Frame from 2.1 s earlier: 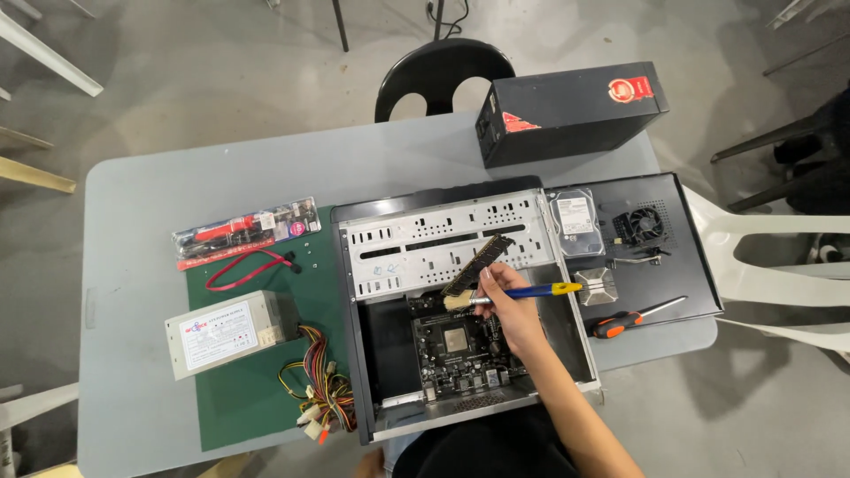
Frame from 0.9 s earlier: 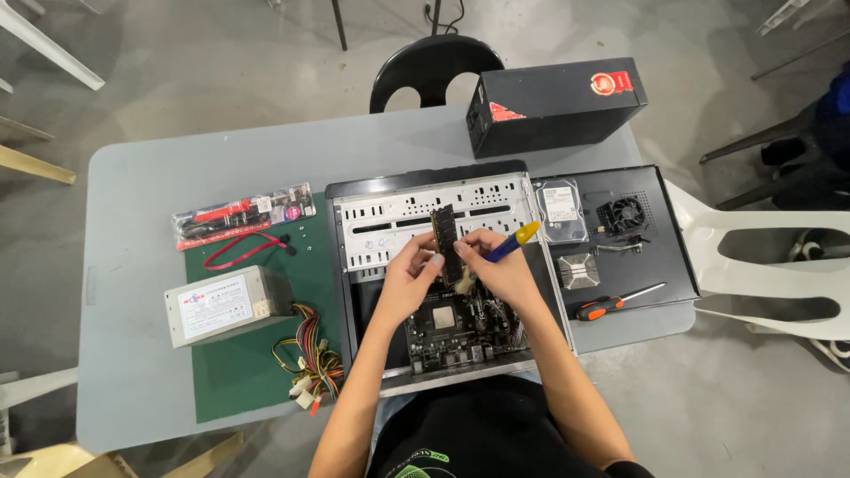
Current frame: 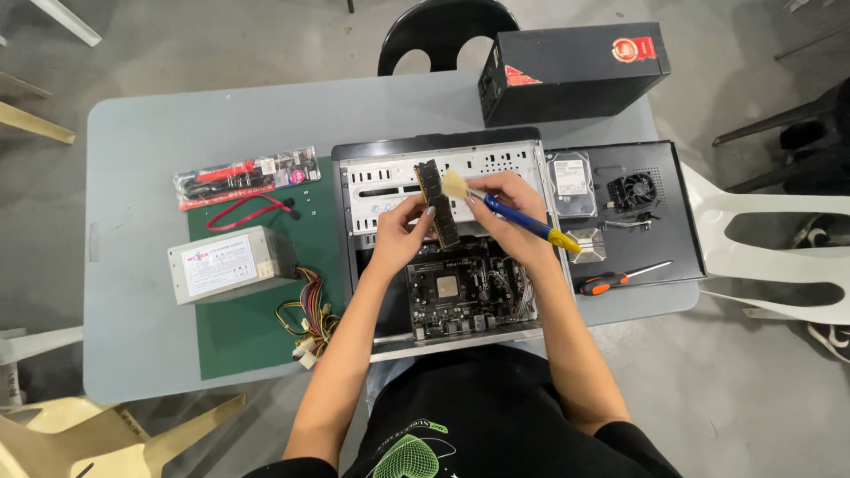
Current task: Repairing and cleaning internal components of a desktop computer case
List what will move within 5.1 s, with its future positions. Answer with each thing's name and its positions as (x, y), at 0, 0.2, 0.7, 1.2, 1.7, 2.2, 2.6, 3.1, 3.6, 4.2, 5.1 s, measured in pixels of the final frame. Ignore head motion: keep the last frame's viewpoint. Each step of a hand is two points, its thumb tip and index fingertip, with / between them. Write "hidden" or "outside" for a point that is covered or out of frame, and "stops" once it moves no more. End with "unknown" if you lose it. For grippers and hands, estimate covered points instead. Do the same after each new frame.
black RAM stick: (437, 204) (435, 205) (436, 209) (434, 210) (434, 209) (432, 215) (431, 209) (437, 219) (438, 220) (442, 223) (442, 216)
blue and yellow paintbrush: (511, 214) (497, 220) (499, 227) (498, 230) (509, 243) (506, 241) (502, 247) (508, 247) (504, 250) (487, 245) (488, 233)
left hand: (432, 210)/(437, 197) (433, 213)/(438, 199) (434, 216)/(437, 206) (430, 218)/(435, 205) (428, 221)/(436, 212) (427, 220)/(435, 213) (426, 219)/(435, 211) (429, 225)/(437, 219) (431, 227)/(437, 221) (438, 231)/(442, 224) (434, 222)/(440, 215)
right hand: (469, 200)/(470, 184) (462, 211)/(460, 194) (462, 215)/(461, 200) (458, 217)/(456, 203) (465, 230)/(465, 224) (464, 222)/(465, 212) (460, 232)/(460, 229) (470, 221)/(469, 220) (463, 226)/(462, 220) (460, 245)/(454, 244) (454, 238)/(452, 233)

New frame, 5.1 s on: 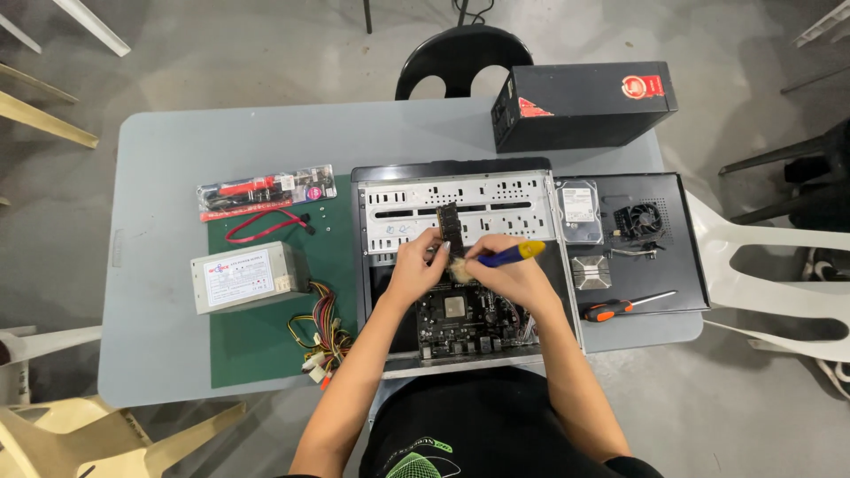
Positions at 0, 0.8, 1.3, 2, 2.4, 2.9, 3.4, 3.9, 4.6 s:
right hand: (465, 263)/(463, 257) (464, 255)/(459, 253) (463, 243)/(458, 238) (464, 225)/(460, 217) (469, 230)/(464, 214) (467, 226)/(463, 213) (465, 232)/(461, 223) (459, 246)/(458, 242) (472, 243)/(465, 241)

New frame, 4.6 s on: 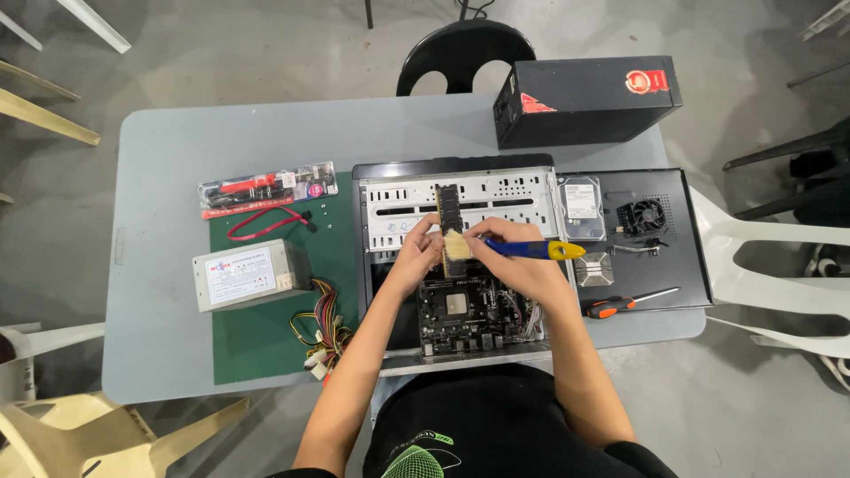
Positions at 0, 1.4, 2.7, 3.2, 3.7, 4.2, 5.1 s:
black RAM stick: (452, 230) (464, 254) (455, 233) (448, 232) (436, 230) (441, 226) (440, 234)
blue and yellow paintbrush: (514, 248) (529, 247) (493, 267) (485, 272) (499, 273) (499, 265) (490, 270)
left hand: (441, 236)/(446, 224) (457, 253)/(466, 234) (447, 233)/(458, 218) (439, 232)/(449, 221) (433, 227)/(446, 217) (438, 230)/(456, 221) (441, 238)/(452, 229)
right hand: (474, 239)/(467, 237) (481, 233)/(477, 224) (466, 262)/(466, 262) (460, 264)/(464, 264) (464, 259)/(461, 261) (458, 247)/(453, 239) (450, 265)/(445, 264)

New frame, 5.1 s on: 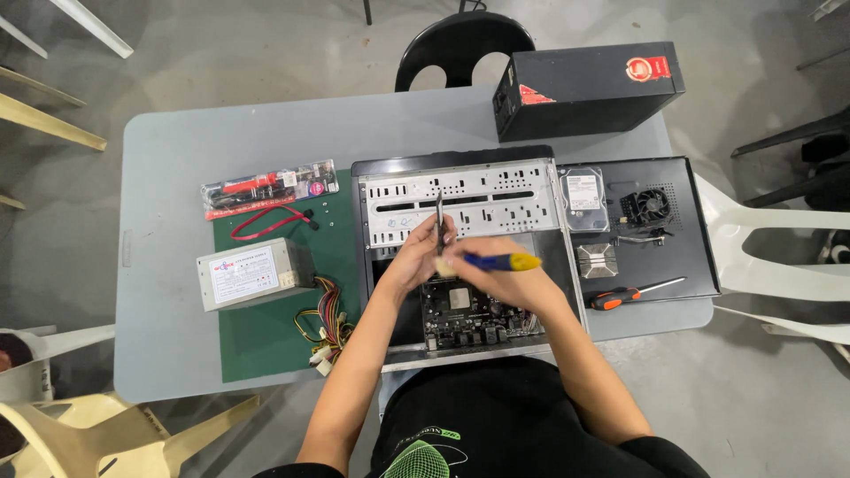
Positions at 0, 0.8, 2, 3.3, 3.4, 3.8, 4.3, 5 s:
black RAM stick: (440, 228) (447, 224) (451, 232) (459, 230) (458, 231) (454, 230) (448, 235) (452, 228)
blue and yellow paintbrush: (489, 263) (487, 263) (497, 256) (487, 268) (494, 261) (496, 260) (514, 247) (491, 265)
right hand: (448, 259)/(443, 258) (456, 247)/(454, 246) (468, 240)/(469, 236) (457, 261)/(460, 264) (461, 247)/(463, 247) (463, 249)/(463, 251) (471, 225)/(469, 222) (460, 258)/(459, 260)

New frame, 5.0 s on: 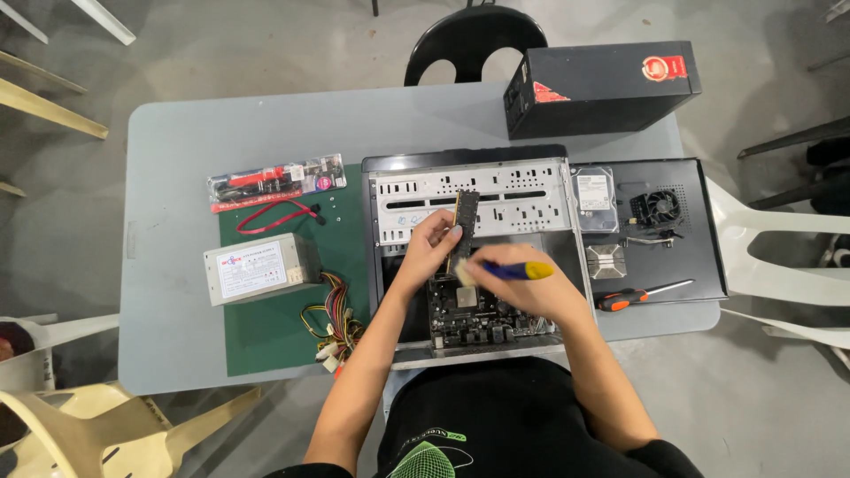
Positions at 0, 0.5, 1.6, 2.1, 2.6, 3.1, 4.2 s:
black RAM stick: (462, 231) (459, 231) (476, 233) (622, 235) (605, 206) (589, 200) (596, 199)
blue and yellow paintbrush: (503, 271) (509, 268) (528, 279) (700, 267) (659, 202) (638, 194) (600, 270)
left hand: (461, 229)/(462, 228) (456, 229)/(455, 230) (467, 242)/(466, 225) (486, 316)/(499, 297) (472, 331)/(477, 322) (469, 328)/(472, 319) (493, 335)/(495, 310)
right hand: (473, 264)/(471, 265) (473, 259)/(472, 261) (501, 272)/(504, 268) (667, 251)/(664, 253) (642, 206)/(640, 209) (619, 195)/(623, 201) (582, 267)/(584, 264)

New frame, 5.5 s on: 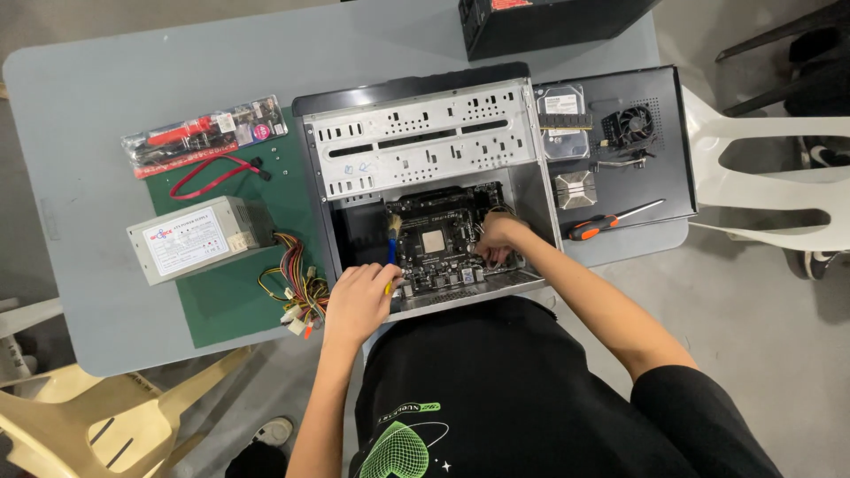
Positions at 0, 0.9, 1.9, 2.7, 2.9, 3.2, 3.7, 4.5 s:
right hand: (479, 254)/(485, 259) (477, 254)/(482, 259) (472, 248)/(481, 239) (476, 254)/(474, 230) (477, 256)/(472, 228) (477, 254)/(471, 232) (475, 255)/(471, 234) (476, 256)/(470, 238)

